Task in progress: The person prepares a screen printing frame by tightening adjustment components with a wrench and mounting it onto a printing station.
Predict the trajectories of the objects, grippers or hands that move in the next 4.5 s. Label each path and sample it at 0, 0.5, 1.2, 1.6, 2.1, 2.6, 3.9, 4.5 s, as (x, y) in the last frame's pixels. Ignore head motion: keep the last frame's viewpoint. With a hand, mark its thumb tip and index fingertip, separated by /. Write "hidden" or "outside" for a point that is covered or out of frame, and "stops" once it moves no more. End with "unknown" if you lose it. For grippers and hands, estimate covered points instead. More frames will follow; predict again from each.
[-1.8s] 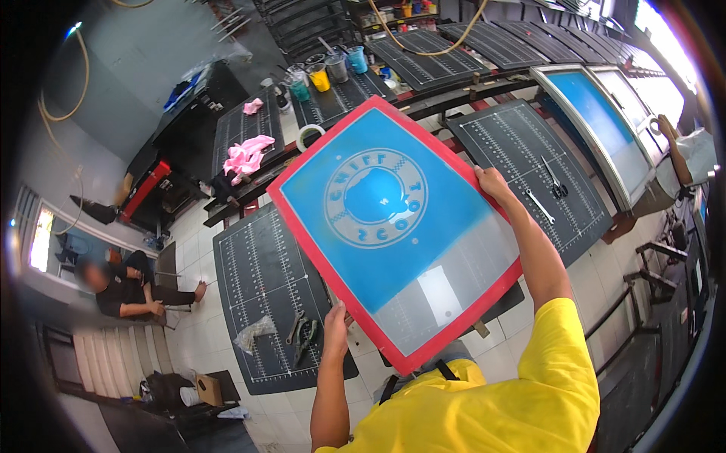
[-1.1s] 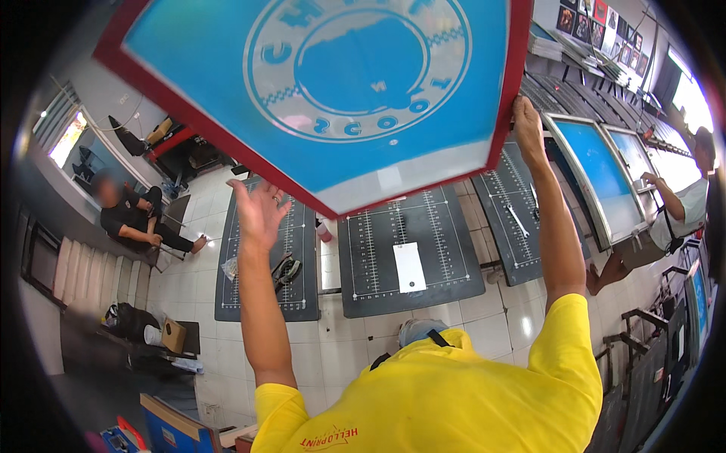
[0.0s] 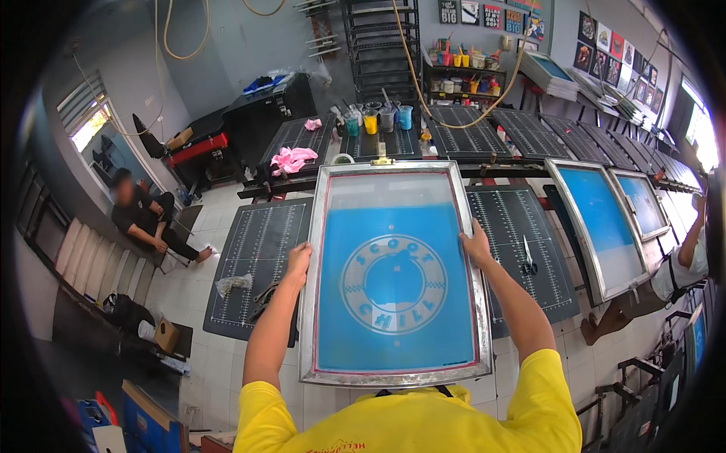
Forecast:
aluminum screen printing frame with blue logo mesh: (392, 263) (386, 278) (386, 278) (387, 280) (388, 280) (387, 279) (384, 285) (386, 278)
left hand: (311, 245)/(313, 243) (313, 259)/(312, 258) (312, 255)/(313, 255) (310, 262)/(312, 263) (303, 294)/(307, 294) (303, 293)/(306, 293) (310, 243)/(311, 247) (317, 239)/(313, 233)
right hand: (460, 235)/(476, 218) (447, 244)/(460, 229) (444, 242)/(457, 228) (453, 243)/(459, 238) (464, 278)/(467, 275) (463, 276)/(466, 276) (461, 254)/(462, 258) (453, 223)/(454, 232)

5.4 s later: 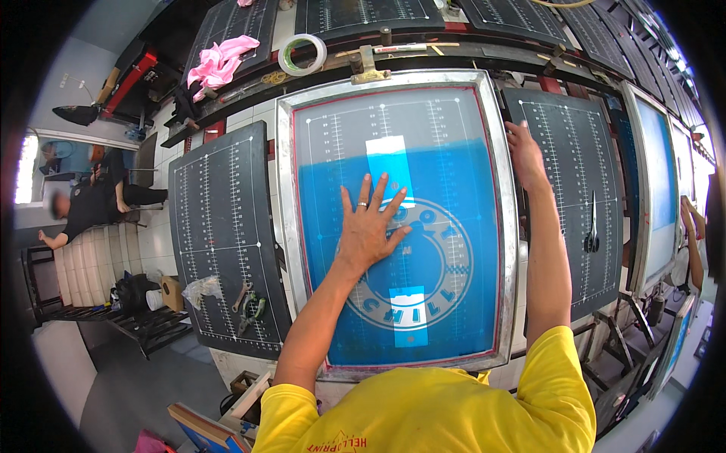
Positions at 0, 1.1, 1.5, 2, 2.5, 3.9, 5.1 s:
right hand: (520, 124)/(505, 126) (513, 312)/(508, 306) (516, 298)/(516, 289) (529, 165)/(524, 159) (402, 76)/(404, 66) (560, 257)/(568, 254) (567, 227)/(573, 220)

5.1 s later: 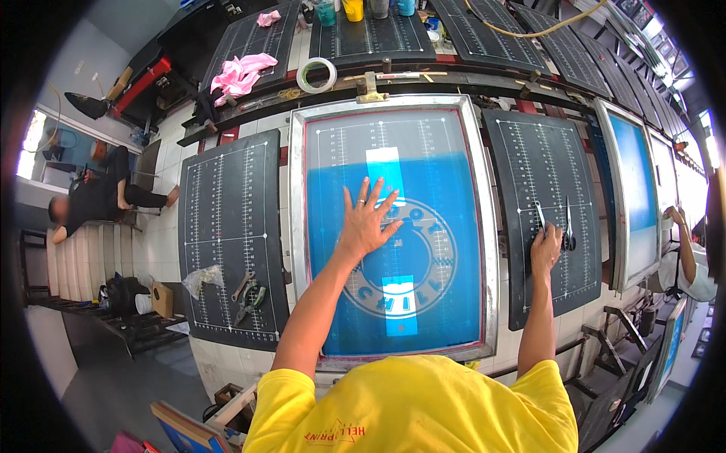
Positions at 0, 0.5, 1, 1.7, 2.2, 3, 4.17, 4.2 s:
right hand: (544, 229)/(549, 222) (503, 269)/(502, 258) (499, 271)/(498, 258) (501, 268)/(500, 256) (500, 278)/(499, 267) (492, 341)/(484, 334) stops

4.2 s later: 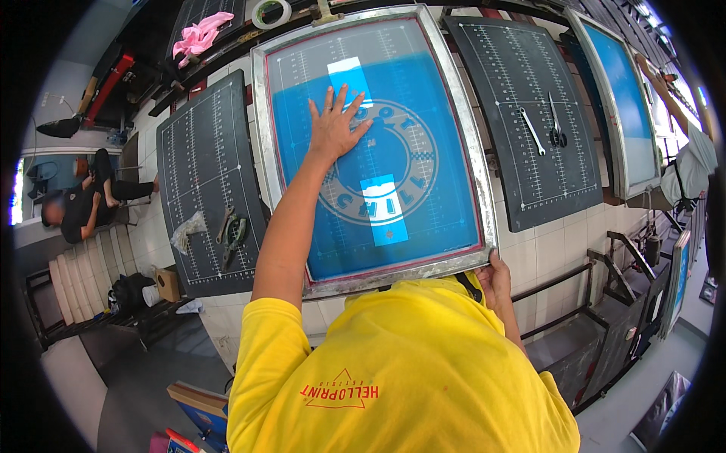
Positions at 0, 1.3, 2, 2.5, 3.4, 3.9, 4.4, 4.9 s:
right hand: (496, 249)/(484, 246) (498, 247)/(489, 245) (535, 145)/(539, 141) (538, 139)/(544, 139) (435, 22)/(444, 31) (445, 36)/(446, 41) (456, 45)/(454, 54) (469, 102)/(472, 100)

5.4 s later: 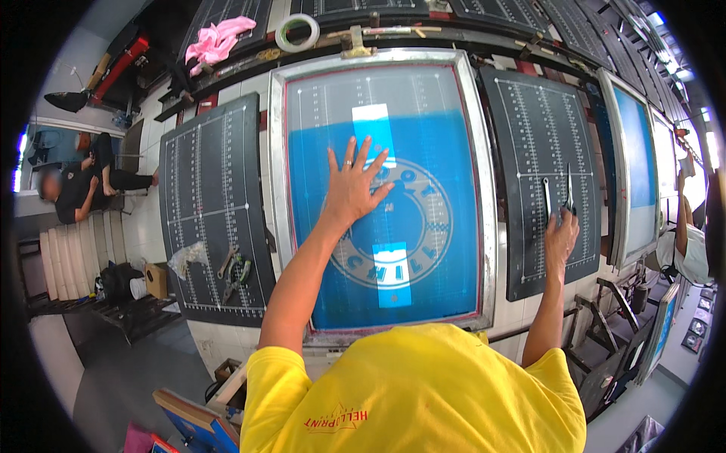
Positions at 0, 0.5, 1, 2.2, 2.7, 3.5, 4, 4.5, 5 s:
silver combination wrench: (548, 202) (546, 203) (538, 137) (525, 115) (414, 74) (378, 48) (376, 48) (478, 36) (521, 201)
left hand: (390, 185)/(385, 152) (392, 187)/(386, 153) (391, 189)/(385, 155) (316, 175)/(307, 158) (349, 74)/(340, 54) (352, 74)/(345, 56) (353, 74)/(344, 56) (354, 72)/(344, 53) (277, 184)/(268, 168)
right hand: (554, 215)/(561, 210) (547, 213)/(553, 217) (542, 149)/(541, 151) (525, 117)/(519, 116) (418, 69)/(408, 67) (374, 48)/(365, 49) (376, 45)/(370, 47) (474, 49)/(467, 53) (517, 206)/(510, 205)

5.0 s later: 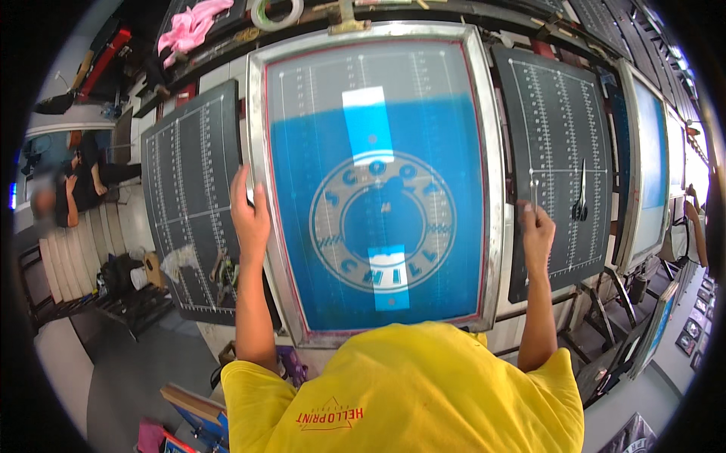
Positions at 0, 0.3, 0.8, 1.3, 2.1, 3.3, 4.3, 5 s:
silver combination wrench: (533, 202) (513, 224) (535, 208) (534, 144) (514, 148) (526, 110) (481, 29) (485, 26)
left hand: (261, 184)/(251, 165) (262, 241)/(266, 232) (258, 230)/(255, 220) (381, 181)/(380, 145) (395, 181)/(390, 142) (409, 76)/(402, 60) (451, 40)/(446, 39) (469, 29)/(455, 34)
right hand: (528, 207)/(521, 204) (509, 230)/(504, 235) (531, 211)/(524, 208) (524, 150)/(513, 151) (510, 152)/(501, 158) (519, 104)/(515, 126) (470, 34)/(471, 38) (477, 28)/(477, 37)

